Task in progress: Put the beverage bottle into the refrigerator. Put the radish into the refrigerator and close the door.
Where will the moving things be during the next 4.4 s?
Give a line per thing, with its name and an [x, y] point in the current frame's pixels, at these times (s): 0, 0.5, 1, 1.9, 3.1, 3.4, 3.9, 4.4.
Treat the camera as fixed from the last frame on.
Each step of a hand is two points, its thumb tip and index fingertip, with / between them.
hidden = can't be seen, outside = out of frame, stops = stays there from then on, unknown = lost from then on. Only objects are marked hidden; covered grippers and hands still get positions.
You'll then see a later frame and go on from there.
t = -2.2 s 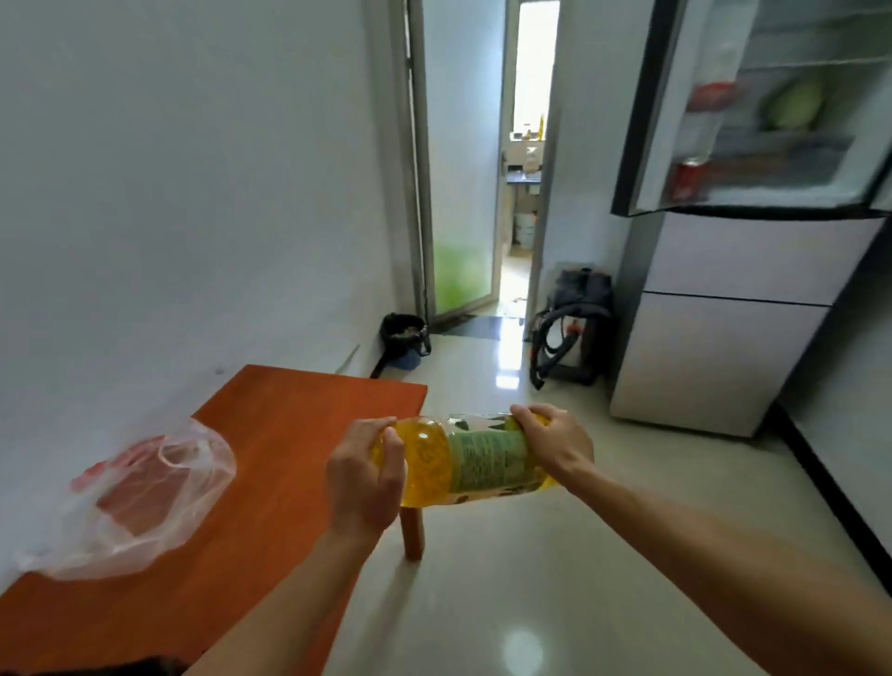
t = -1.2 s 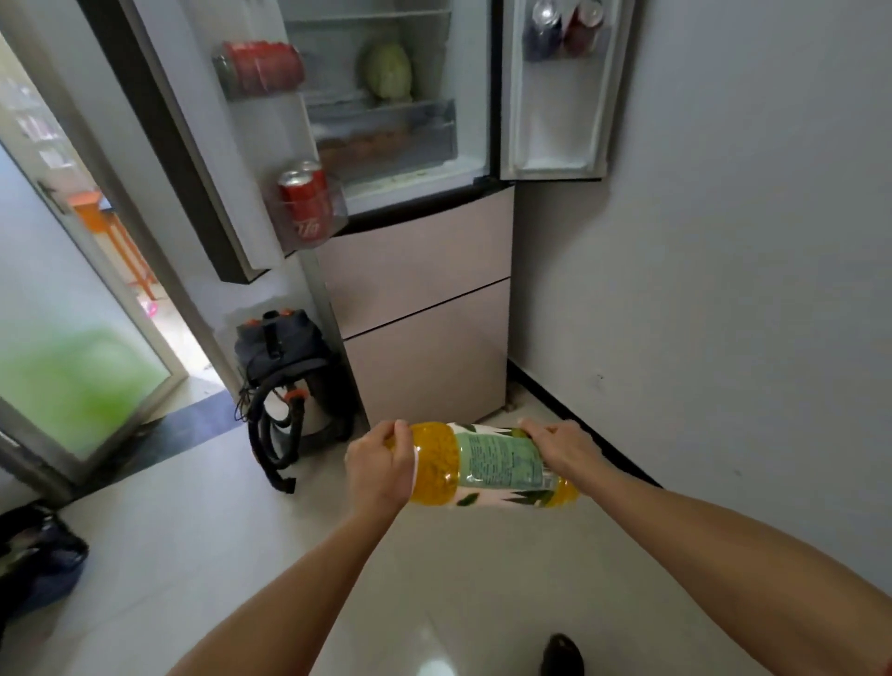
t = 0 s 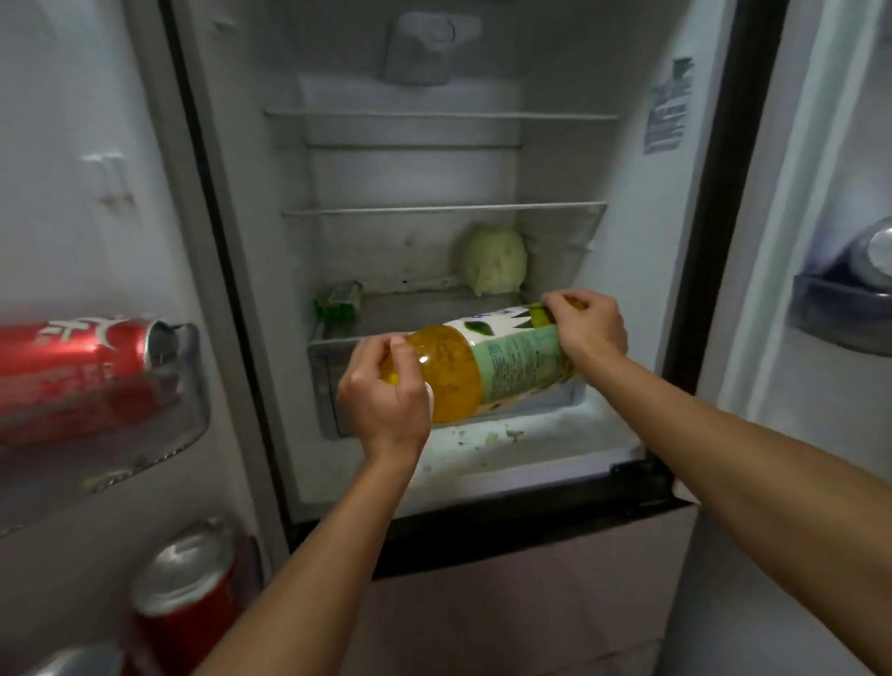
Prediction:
yellow beverage bottle with green label: [485, 362] [439, 295] [432, 280] [431, 263] [490, 324] hidden hidden hidden
left hand: [391, 338]/[410, 340] [376, 291]/[380, 291] [403, 280]/[396, 279] [413, 273]/[399, 269] outside unknown
right hand: [545, 290]/[549, 295] [445, 257]/[447, 261] [433, 249]/[434, 258] [450, 271]/[451, 277] outside unknown

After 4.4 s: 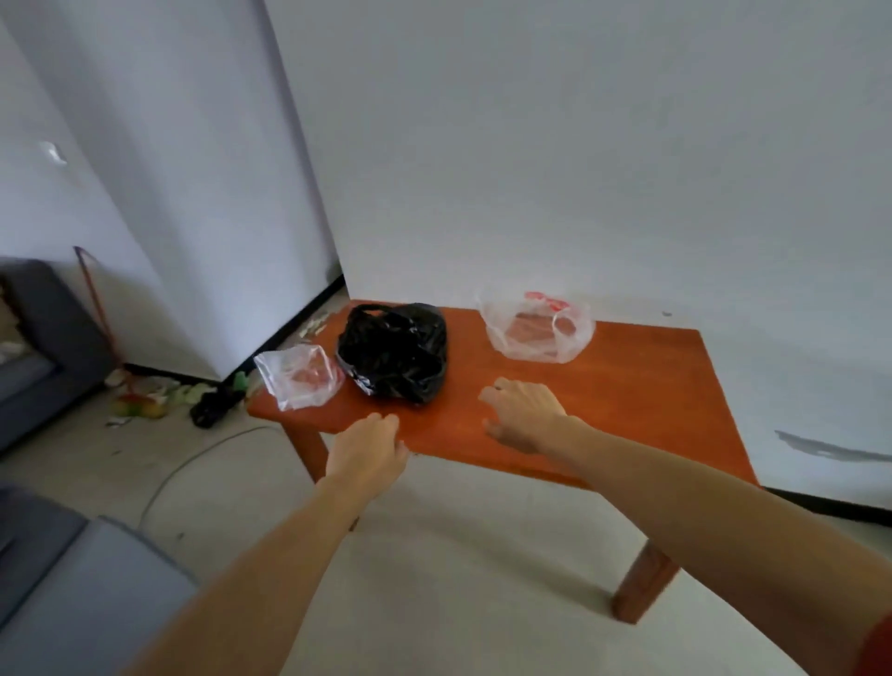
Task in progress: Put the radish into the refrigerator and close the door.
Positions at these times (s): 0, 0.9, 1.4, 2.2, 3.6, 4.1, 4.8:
black plastic bag: [394, 351] [379, 331] [398, 353] [402, 353] [382, 342] [405, 354] [386, 315]
left hand: [403, 432]/[397, 434] [353, 320]/[356, 312] [369, 330]/[380, 310] [366, 325]/[367, 327] [369, 310]/[373, 300] [382, 328]/[391, 311] [366, 314]/[367, 305]
right hand: [483, 413]/[482, 395] [395, 329]/[400, 323] [398, 338]/[400, 333] [407, 311]/[421, 312] [394, 318]/[406, 306] [459, 329]/[464, 336] [390, 330]/[398, 313]

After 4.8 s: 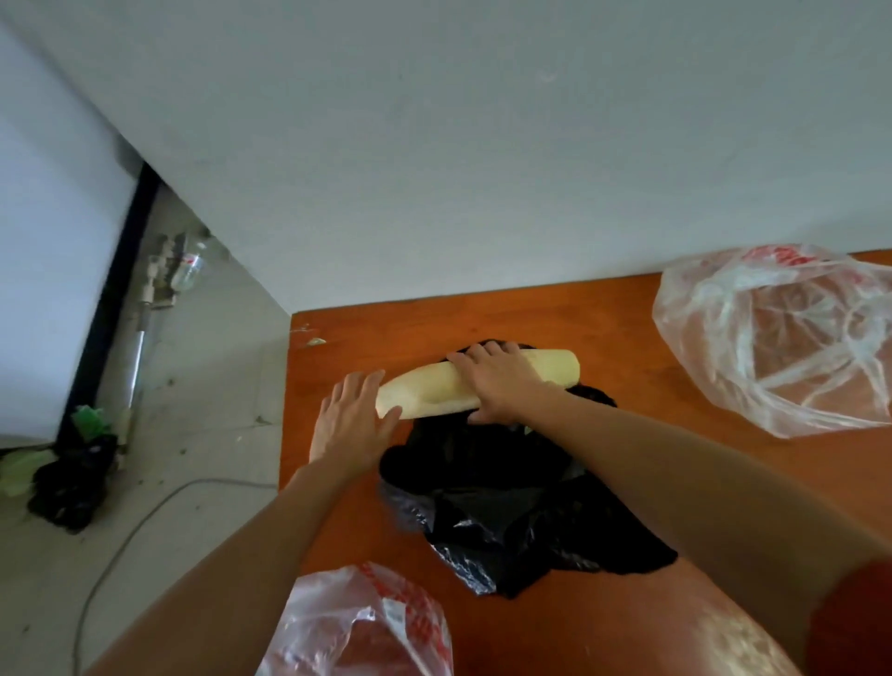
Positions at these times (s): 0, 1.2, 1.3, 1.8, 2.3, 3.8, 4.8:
white radish: [478, 383] outside hidden hidden hidden hidden hidden
left hand: [398, 404]/[379, 367] outside outside unknown
right hand: [469, 417]/[454, 356] outside unknown

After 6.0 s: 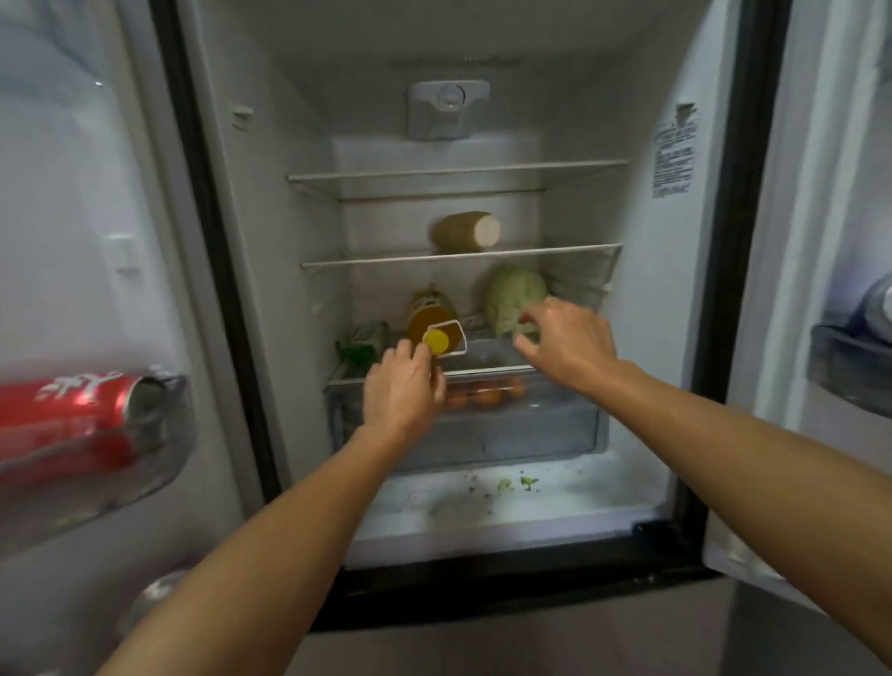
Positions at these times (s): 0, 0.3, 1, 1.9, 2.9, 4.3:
refrigerator door with torn white paper: [98, 321] [98, 321] [98, 321] [345, 334] [307, 301] [312, 303]
refrigerator door with cream notebook sheet: [829, 307] [829, 307] [829, 307] [829, 307] [829, 307] [891, 251]
left hand: [439, 366]/[425, 360] [393, 570]/[380, 560] outside outside/[49, 617] [363, 416]/[354, 363] outside
right hand: [516, 331]/[523, 315] [465, 489]/[469, 458] outside outside/[409, 675] [428, 469]/[436, 404] outside

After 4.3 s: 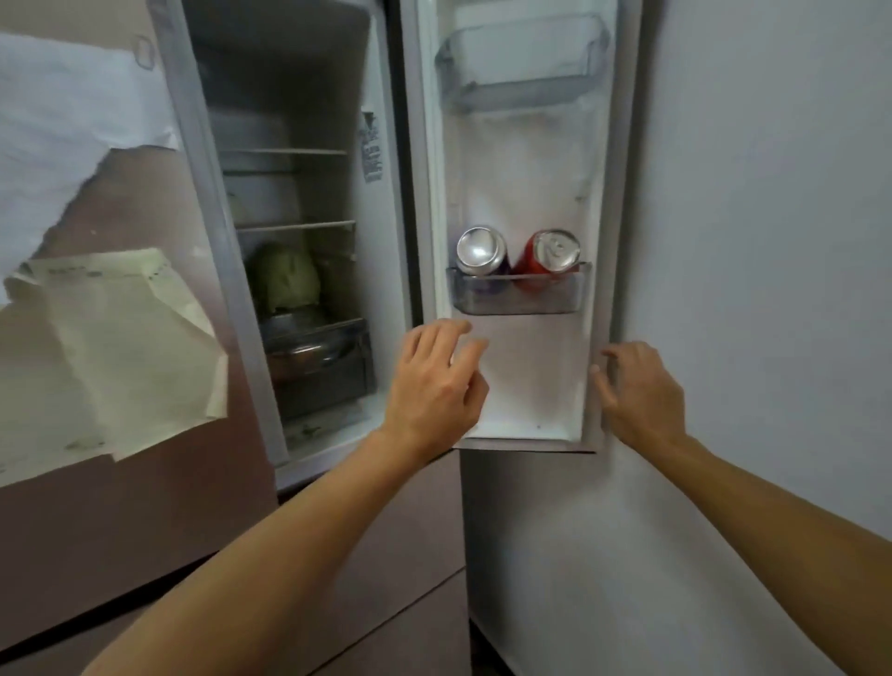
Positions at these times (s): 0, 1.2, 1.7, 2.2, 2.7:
refrigerator door with cream notebook sheet: [523, 223] [483, 258] [363, 253] [356, 259] [360, 270]
left hand: [470, 364]/[475, 345] [406, 348]/[385, 290] [282, 357]/[255, 319] [264, 350]/[244, 306] [256, 353]/[237, 312]
right hand: [598, 368]/[605, 357] [517, 434]/[538, 371] [399, 421]/[397, 367] [330, 406]/[313, 364] [318, 401]/[304, 357]

